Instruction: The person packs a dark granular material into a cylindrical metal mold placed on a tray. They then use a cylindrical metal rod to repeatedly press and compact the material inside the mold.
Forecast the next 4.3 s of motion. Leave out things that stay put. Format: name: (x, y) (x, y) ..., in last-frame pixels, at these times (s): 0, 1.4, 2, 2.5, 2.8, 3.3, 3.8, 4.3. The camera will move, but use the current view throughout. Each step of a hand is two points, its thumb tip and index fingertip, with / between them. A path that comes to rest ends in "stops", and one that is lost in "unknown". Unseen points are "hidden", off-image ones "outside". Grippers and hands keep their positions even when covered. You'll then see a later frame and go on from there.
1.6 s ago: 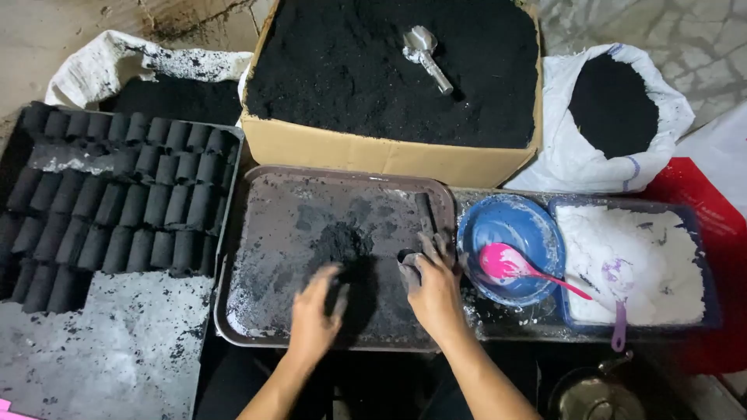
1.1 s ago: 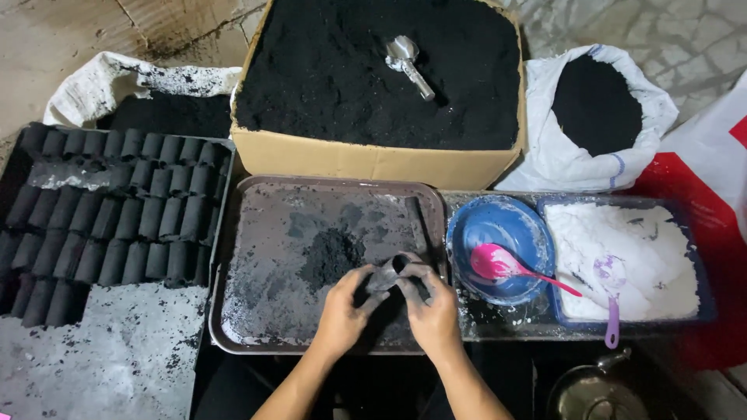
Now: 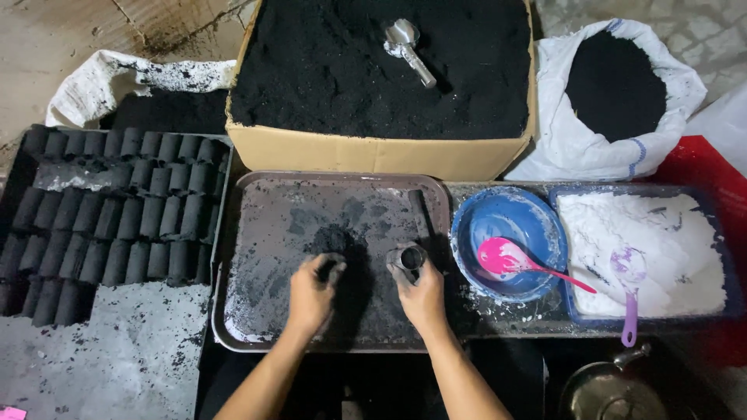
cylindrical metal mold: (411, 261) (379, 255) stops
small pile of black powder: (335, 245) (330, 254) (327, 253) (342, 255) (353, 257) hidden hidden hidden
left hand: (343, 270)/(342, 261) (310, 270)/(334, 245) (309, 259)/(324, 243) (342, 259)/(354, 245) (355, 254)/(366, 244) (362, 249)/(376, 249) (368, 244)/(374, 249) (373, 242)/(378, 245)
right hand: (391, 263)/(405, 254) (367, 265)/(378, 253) (369, 263)/(378, 256) (371, 266)/(379, 256) (378, 267)/(382, 255) (380, 267)/(383, 251) stops

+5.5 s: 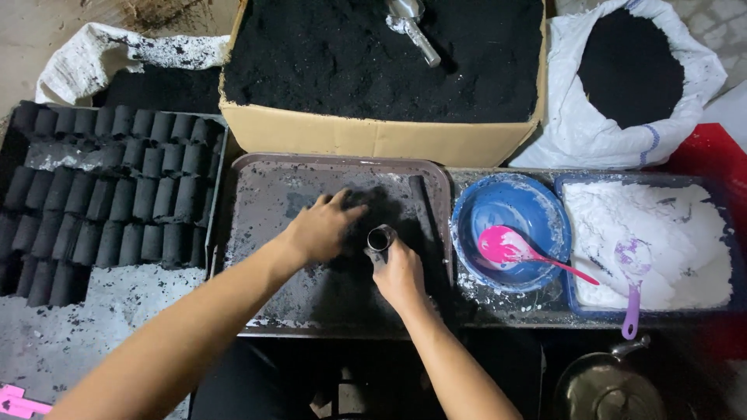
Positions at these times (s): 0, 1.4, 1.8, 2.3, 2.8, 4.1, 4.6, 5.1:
small pile of black powder: (351, 236) (346, 245) (338, 240) (329, 235) (320, 230) (346, 240) hidden hidden
left hand: (347, 247)/(361, 211) (348, 240)/(360, 232) (362, 237)/(372, 237) (365, 240)/(371, 241) (326, 240)/(290, 210) (346, 247)/(353, 241) (365, 246)/(373, 238) (364, 245)/(368, 241)

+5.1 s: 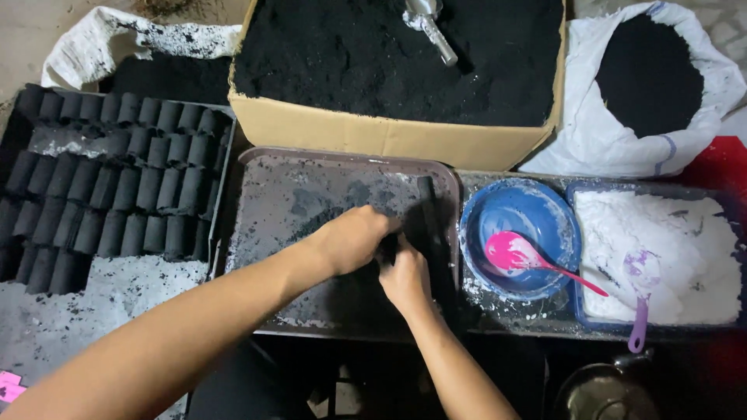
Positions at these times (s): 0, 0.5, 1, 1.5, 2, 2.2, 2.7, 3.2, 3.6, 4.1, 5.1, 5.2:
small pile of black powder: hidden hidden hidden (345, 233) (332, 240) (340, 247) (339, 239) (335, 243) (351, 237) hidden hidden hidden
left hand: (372, 245)/(376, 241) (376, 237)/(373, 242) (375, 241)/(384, 238) (367, 261)/(378, 235) (359, 278)/(317, 228) (372, 284)/(320, 241) (350, 269)/(360, 245) (325, 264)/(342, 255) (352, 246)/(366, 239) (371, 243)/(381, 241) (384, 241)/(387, 241) (381, 239)/(384, 241)

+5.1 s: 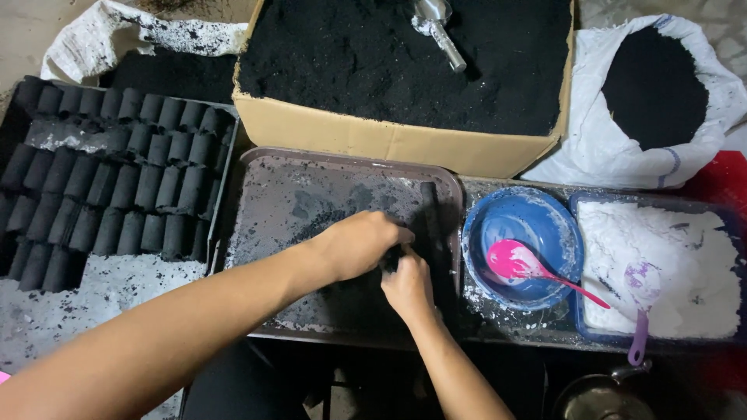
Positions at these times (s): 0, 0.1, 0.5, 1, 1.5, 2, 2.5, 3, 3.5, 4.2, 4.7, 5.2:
small pile of black powder: hidden hidden (358, 238) (341, 242) (346, 238) (346, 249) (349, 266) (371, 247) hidden hidden hidden hidden
left hand: (388, 247)/(391, 247) (385, 244)/(388, 246) (368, 271)/(384, 218) (354, 284)/(335, 243) (372, 269)/(354, 228) (349, 293)/(361, 256) (337, 282)/(353, 266) (370, 249)/(386, 239) (375, 241)/(377, 245) (381, 245)/(379, 242) (393, 243)/(388, 234) (380, 238)/(378, 236)

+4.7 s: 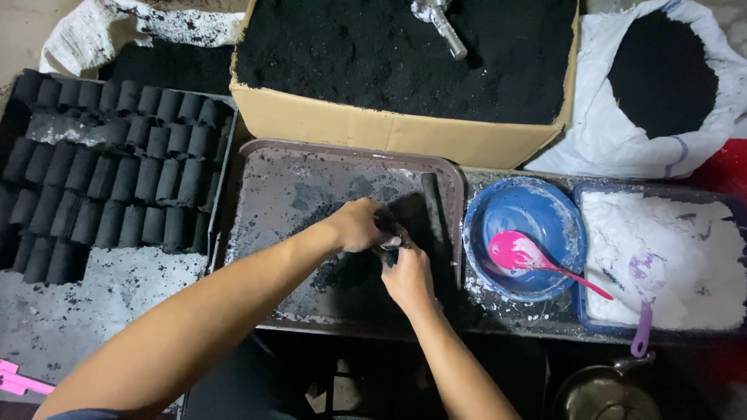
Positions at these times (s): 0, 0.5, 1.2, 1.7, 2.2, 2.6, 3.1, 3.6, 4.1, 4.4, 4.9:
small pile of black powder: hidden hidden (335, 223) (347, 240) (347, 247) (349, 251) (352, 255) (353, 255) (346, 259) (339, 256) (353, 229)
left hand: (394, 236)/(389, 226) (380, 231)/(378, 229) (379, 239)/(379, 228) (376, 276)/(309, 248) (365, 252)/(344, 193) (374, 269)/(372, 222) (390, 292)/(325, 243) (359, 261)/(364, 244) (343, 275)/(350, 261) (326, 269)/(335, 263) (345, 231)/(359, 227)
right hand: (390, 254)/(386, 244) (385, 252)/(389, 238) (391, 254)/(391, 238) (388, 251)/(389, 237) (384, 253)/(388, 245) (381, 250)/(385, 240) (381, 252)/(385, 229) (387, 249)/(387, 242) stops

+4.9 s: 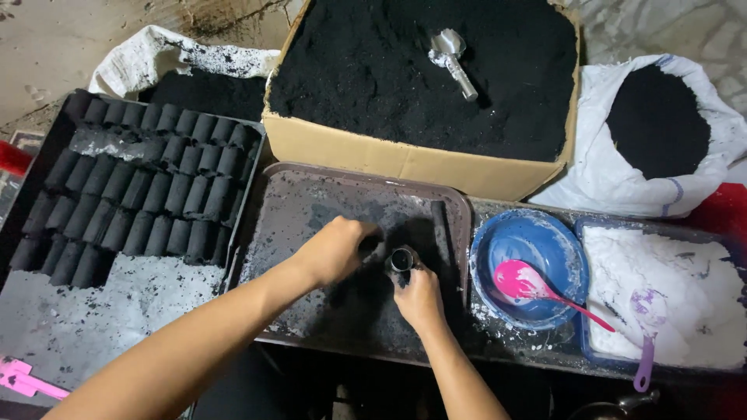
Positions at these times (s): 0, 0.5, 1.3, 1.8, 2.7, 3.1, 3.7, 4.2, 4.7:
small pile of black powder: (368, 246) (391, 254) hidden hidden (351, 269) (375, 264) (376, 269) (361, 271) (372, 262)
left hand: (360, 248)/(373, 245) (386, 254)/(401, 250) (394, 260)/(406, 255) (393, 265)/(422, 252) (356, 277)/(312, 248) (393, 298)/(362, 245) (372, 281)/(383, 260) (376, 298)/(333, 259) (369, 291)/(377, 264)

